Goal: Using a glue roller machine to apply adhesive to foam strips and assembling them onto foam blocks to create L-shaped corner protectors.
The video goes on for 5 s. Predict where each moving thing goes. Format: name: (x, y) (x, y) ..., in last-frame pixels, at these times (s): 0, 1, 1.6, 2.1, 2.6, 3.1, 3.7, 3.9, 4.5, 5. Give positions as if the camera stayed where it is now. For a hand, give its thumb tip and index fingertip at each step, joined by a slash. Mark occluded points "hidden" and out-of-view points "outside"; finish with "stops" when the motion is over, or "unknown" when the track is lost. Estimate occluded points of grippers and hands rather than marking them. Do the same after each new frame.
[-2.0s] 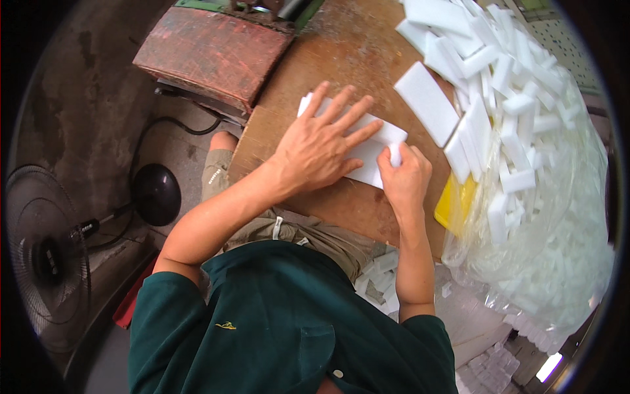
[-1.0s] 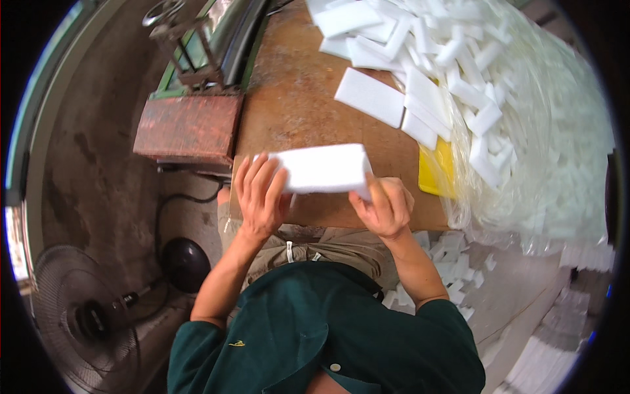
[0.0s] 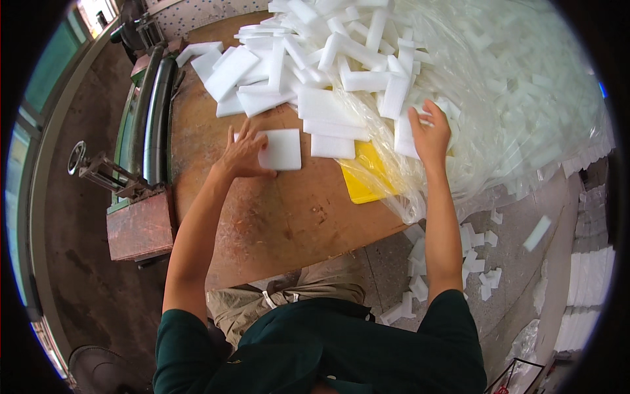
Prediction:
white rectangular foam block: (271, 150) (232, 231) (241, 221) (240, 221) (240, 221) (240, 221) (240, 221) (240, 221) (244, 222) (252, 216)
white U-shaped foam strip: hidden (258, 104) (113, 230) (99, 172) (126, 158) (193, 131) (226, 192) (227, 194) (232, 195) (252, 181)
left hand: (271, 175)/(260, 147) (220, 224)/(194, 202) (116, 257)/(108, 253) (102, 183)/(100, 183) (123, 169)/(120, 173) (113, 192)/(115, 189) (202, 220)/(193, 215) (202, 220)/(194, 216) (206, 220)/(198, 216) (224, 224)/(206, 209)
right hand: (411, 110)/(426, 100) (306, 164)/(285, 155) (259, 249)/(237, 231) (217, 186)/(210, 171) (160, 144)/(178, 143) (221, 127)/(236, 122) (259, 187)/(268, 180) (258, 189)/(269, 182) (261, 191)/(272, 186) (271, 183)/(283, 179)

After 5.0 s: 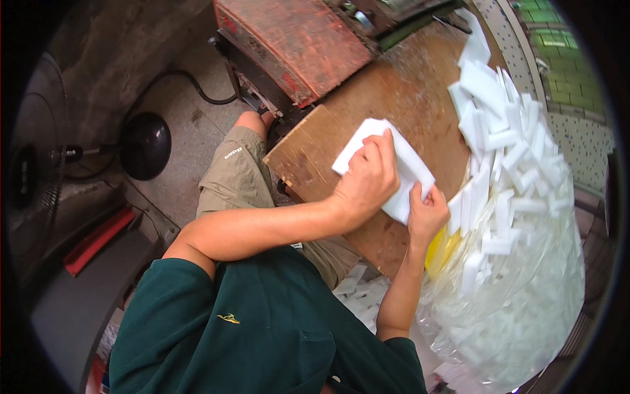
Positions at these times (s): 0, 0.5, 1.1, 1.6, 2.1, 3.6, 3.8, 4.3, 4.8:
white rectangular foam block: (382, 177) (382, 180) (384, 175) (461, 332) (428, 375) hidden hidden hidden hidden
white U-shaped foam strip: (408, 156) (411, 161) (401, 155) (472, 324) (430, 375) hidden hidden hidden hidden
white rectangular foam block: (480, 192) (480, 192) (480, 192) (480, 192) (472, 182) (377, 153) (373, 158) (377, 163) (377, 163)
white U-shaped foam strip: hidden hidden (505, 216) (505, 216) (501, 219) (320, 99) outside outside outside
left hand: (371, 157)/(379, 127) (372, 157)/(382, 125) (375, 175)/(411, 144) (432, 155)/(437, 128) (459, 157)/(454, 148) (269, 88)/(268, 60) outside outside outside
right hand: (417, 181)/(423, 190) (418, 188)/(422, 196) (400, 185)/(404, 193) (455, 308)/(460, 297) (494, 226)/(503, 241) (361, 190)/(389, 156) (367, 196)/(390, 163) (406, 146)/(421, 124) (399, 25)/(401, 41)

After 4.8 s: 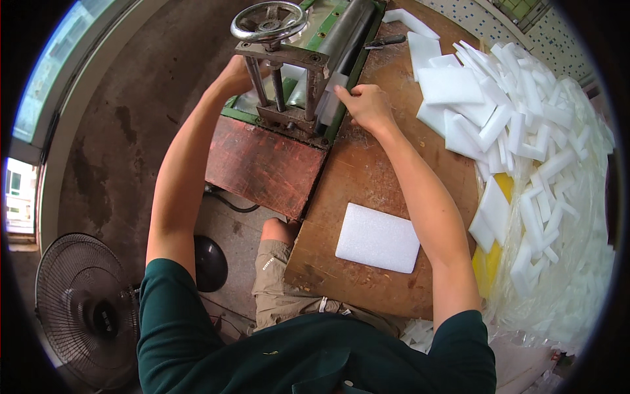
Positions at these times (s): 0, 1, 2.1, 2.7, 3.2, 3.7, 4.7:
white rectangular foam block: (378, 237) (378, 237) (382, 239) (385, 237) (387, 243) (537, 338) hidden
white U-shaped foam strip: (295, 75) (396, 209) (390, 208) (393, 215) (394, 219) (551, 331) hidden
white rectangular foam block: (495, 207) (495, 207) (495, 207) (495, 207) (495, 207) (495, 207) (389, 255)
white U-shaped foam strip: hidden (529, 218) (529, 218) (529, 218) (529, 218) (529, 218) (424, 246)
left hand: (268, 68)/(265, 63) (360, 213)/(349, 193) (355, 211)/(348, 195) (398, 236)/(407, 208) (382, 246)/(405, 212) (438, 198)/(437, 172) (367, 257)/(364, 210)
right hand: (337, 92)/(351, 102) (423, 229)/(432, 236) (417, 230)/(426, 235) (423, 237)/(429, 242) (411, 230)/(418, 236) (517, 325)/(521, 306) (461, 261)/(436, 251)

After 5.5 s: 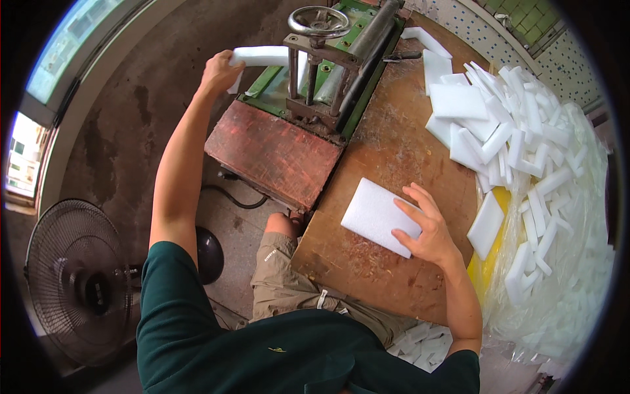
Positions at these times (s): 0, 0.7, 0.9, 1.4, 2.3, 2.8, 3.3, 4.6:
white rectangular foam block: (382, 217) (386, 218) (386, 218) (386, 218) (386, 224) (392, 221) (400, 233) (414, 249)
white U-shaped foam strip: (266, 56) (365, 92) (395, 109) (414, 193) (403, 201) (402, 195) (408, 207) (426, 231)
left hand: (243, 62)/(234, 54) (303, 61)/(298, 64) (275, 57)/(276, 57) (378, 182)/(369, 161) (364, 185)/(360, 169) (366, 193)/(364, 179) (431, 266)/(431, 234) (398, 226)/(414, 199)
right hand: (396, 231)/(394, 204) (374, 104)/(387, 112) (419, 127)/(426, 134) (432, 213)/(437, 219) (420, 216)/(427, 223) (424, 219)/(435, 224) (441, 224)/(447, 222) (421, 229)/(427, 228)

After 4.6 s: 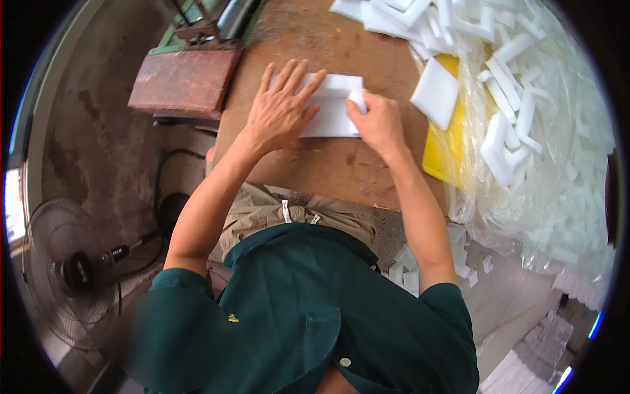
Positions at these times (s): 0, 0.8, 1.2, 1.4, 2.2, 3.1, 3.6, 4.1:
white rectangular foam block: (323, 110) (534, 266) (521, 326) hidden hidden hidden hidden hidden
white U-shaped foam strip: (325, 84) (547, 251) (524, 325) hidden hidden hidden hidden hidden
white rectangular foam block: (435, 93) (435, 93) (430, 89) (387, 93) (314, 100) stops
white U-shaped foam strip: (494, 150) (494, 150) (492, 144) (503, 147) (177, 58) (241, 10) (309, 20) (319, 65)
left hand: (315, 103)/(321, 70) (364, 97)/(353, 60) (430, 128)/(426, 89) (360, 126)/(372, 83) (144, 99)/(138, 96) (192, 17)/(190, 19) (192, 37)/(194, 34) (281, 76)/(267, 65)
right hand: (346, 102)/(358, 103) (496, 220)/(496, 204) (486, 169)/(507, 150) (492, 177)/(513, 157) (290, 135)/(289, 77) (257, 7)/(272, 13) (347, 34)/(359, 40) (360, 82)/(368, 81)

